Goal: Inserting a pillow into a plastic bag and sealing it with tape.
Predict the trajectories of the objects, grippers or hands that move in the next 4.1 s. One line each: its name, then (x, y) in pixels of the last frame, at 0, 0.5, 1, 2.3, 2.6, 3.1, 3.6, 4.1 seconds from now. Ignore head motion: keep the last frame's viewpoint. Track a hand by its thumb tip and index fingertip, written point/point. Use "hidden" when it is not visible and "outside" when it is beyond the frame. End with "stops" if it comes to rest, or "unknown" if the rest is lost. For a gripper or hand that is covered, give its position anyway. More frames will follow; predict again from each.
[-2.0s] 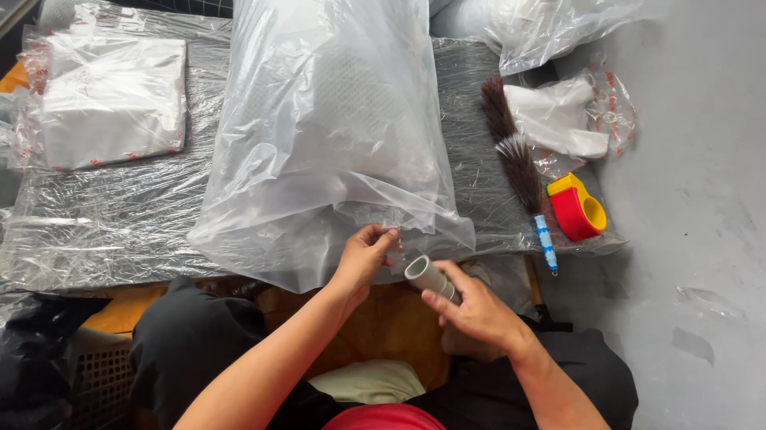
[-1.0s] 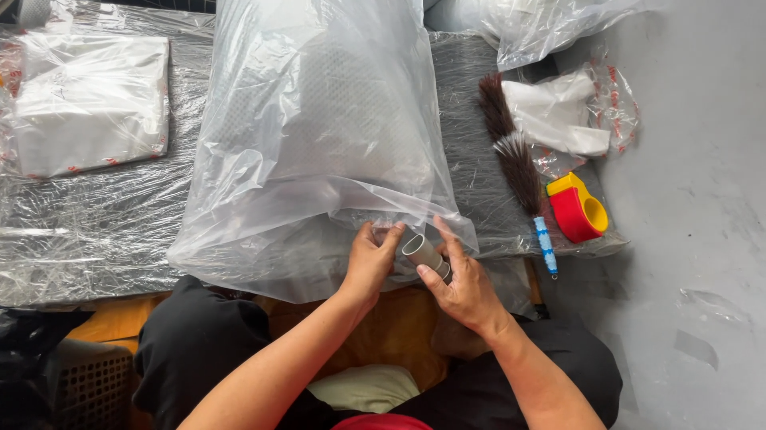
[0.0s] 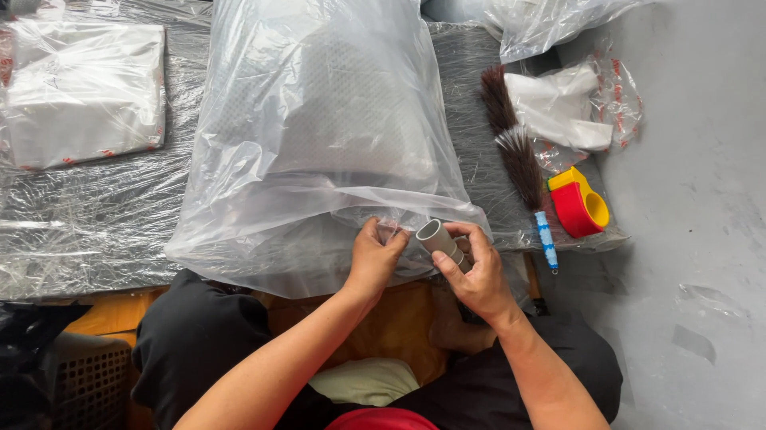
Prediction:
left hand: (412, 230)/(400, 229) (410, 230)/(399, 228) (406, 222)/(399, 232) (418, 229)/(414, 241) (419, 230)/(414, 243) (417, 237)/(409, 247) (416, 230)/(408, 243) (421, 231)/(404, 242)
right hand: (435, 254)/(443, 227) (429, 262)/(446, 220) (426, 255)/(435, 223) (427, 243)/(438, 219) (429, 245)/(444, 225) (430, 242)/(445, 217) (423, 248)/(440, 227) (421, 246)/(440, 218)

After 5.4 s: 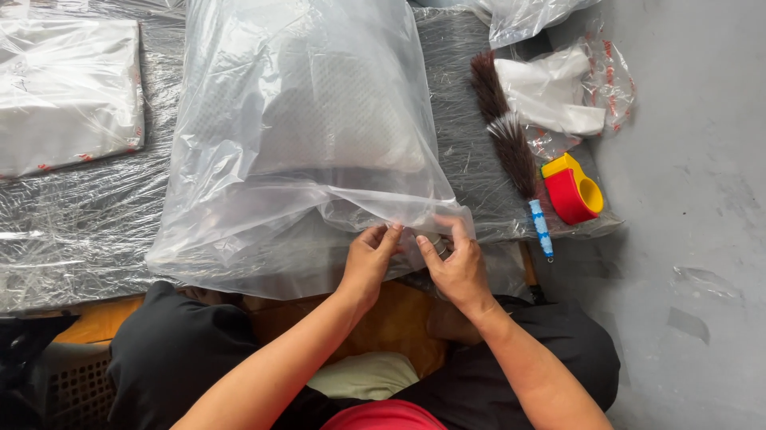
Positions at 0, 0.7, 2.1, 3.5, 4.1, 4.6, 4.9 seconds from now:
gray vacuum hose nozzle: (433, 245) (433, 247) (432, 248) (429, 270) (428, 266) (430, 270) (431, 261)
left hand: (402, 221)/(395, 228) (401, 229)/(401, 235) (406, 223)/(410, 236) (421, 241)/(399, 219) (420, 229)/(404, 221) (423, 222)/(405, 226) (390, 206)/(397, 224)
right hand: (416, 238)/(432, 217) (417, 236)/(439, 214) (416, 235)/(440, 216) (436, 225)/(431, 222) (435, 229)/(433, 224) (425, 220)/(421, 218) (433, 211)/(433, 213)

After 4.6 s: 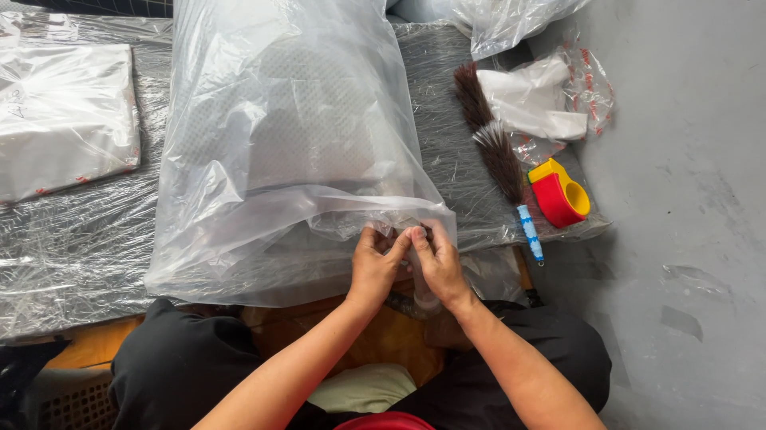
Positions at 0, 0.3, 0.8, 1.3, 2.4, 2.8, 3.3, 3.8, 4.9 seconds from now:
gray vacuum hose nozzle: (421, 277) (422, 268) (417, 259) (414, 264) (404, 298) (405, 302) (396, 318) (399, 309) (406, 298)
left hand: (412, 230)/(395, 234) (378, 215)/(387, 233) (403, 241)/(399, 255) (408, 234)/(411, 243) (392, 219)/(410, 226) (396, 231)/(406, 233) (381, 236)/(371, 235) (401, 211)/(400, 220) (416, 288)/(392, 287)
right hand: (414, 228)/(410, 226) (421, 219)/(421, 221) (423, 216)/(424, 218) (412, 215)/(422, 211) (402, 229)/(413, 213) (400, 246)/(415, 229) (405, 286)/(393, 286) (419, 180)/(416, 199) (375, 217)/(375, 214)

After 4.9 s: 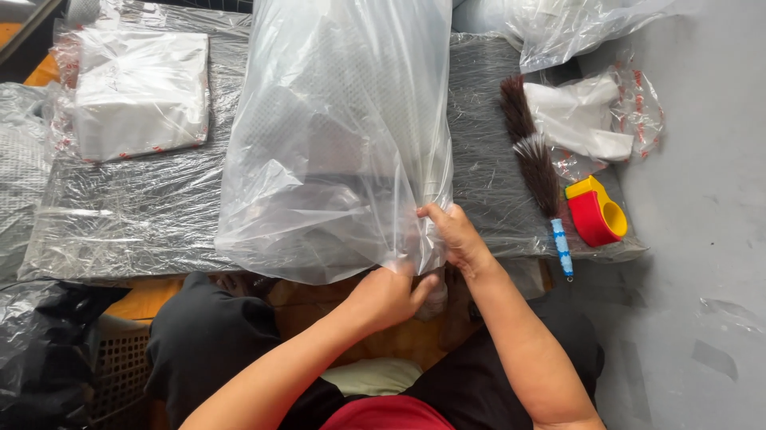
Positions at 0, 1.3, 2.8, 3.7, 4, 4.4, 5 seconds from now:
translucent plastic bag with pillow: (342, 137) (350, 139) (351, 127) (349, 120) stops
gray vacuum hose nozzle: (433, 291) (432, 277) (430, 285) (408, 292) (404, 294) (394, 296) (389, 303)
left hand: (445, 282)/(420, 280) (309, 211)/(243, 206) (352, 220)/(342, 216) (373, 229)/(352, 209) (356, 237)/(346, 219) (344, 248)/(305, 231) (345, 257)/(324, 239)
right hand: (412, 211)/(412, 209) (406, 201)/(411, 200) (409, 220)/(416, 207) (384, 226)/(390, 220) (365, 231)/(373, 225) (368, 234)/(374, 224) (357, 237)/(367, 224)

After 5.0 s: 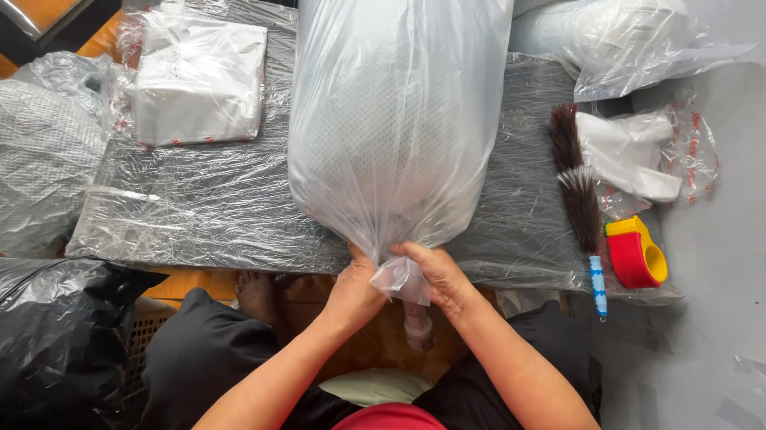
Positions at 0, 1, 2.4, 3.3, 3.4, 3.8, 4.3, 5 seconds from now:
translucent plastic bag with pillow: (395, 134) (391, 113) (395, 113) (388, 115) (389, 116) (409, 121) (417, 129) (427, 115)
gray vacuum hose nozzle: (416, 320) (400, 321) (411, 322) (408, 321) (409, 321) (410, 325) (421, 326) (427, 322)
left hand: (379, 269)/(360, 249) (373, 280)/(365, 251) (377, 216)/(366, 209) (349, 200)/(324, 218) (348, 186)/(295, 188) (389, 175)/(309, 154) (392, 178)/(316, 160) (394, 190)/(322, 165)
right hand: (392, 251)/(400, 237) (364, 243)/(366, 238) (373, 253)/(378, 234) (380, 250)/(378, 239) (378, 248)/(378, 237) (366, 255)/(364, 249) (384, 262)/(383, 256) (392, 248)/(401, 260)

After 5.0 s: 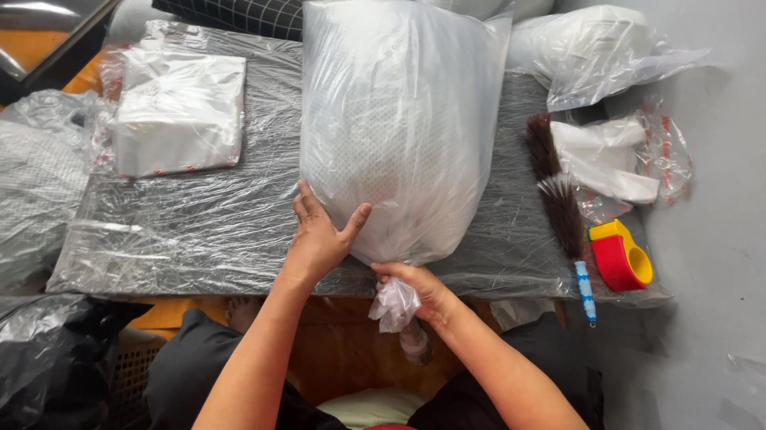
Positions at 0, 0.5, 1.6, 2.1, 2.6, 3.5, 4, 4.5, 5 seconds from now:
translucent plastic bag with pillow: (400, 136) (363, 161) (412, 127) (388, 155) (387, 174) (383, 169) (378, 186) (378, 177) (377, 178)
gray vacuum hose nozzle: (414, 339) (409, 341) (423, 344) (409, 361) (416, 383) (415, 378) (414, 380) (413, 384) (410, 388)
left hand: (371, 210)/(301, 189) (174, 401)/(177, 395) unknown
right hand: (375, 267)/(384, 278) (379, 262)/(393, 271) (397, 263)/(407, 274) (376, 282)/(389, 294) (373, 306)/(390, 314) (367, 319)/(383, 327) (366, 323)/(384, 333) stops

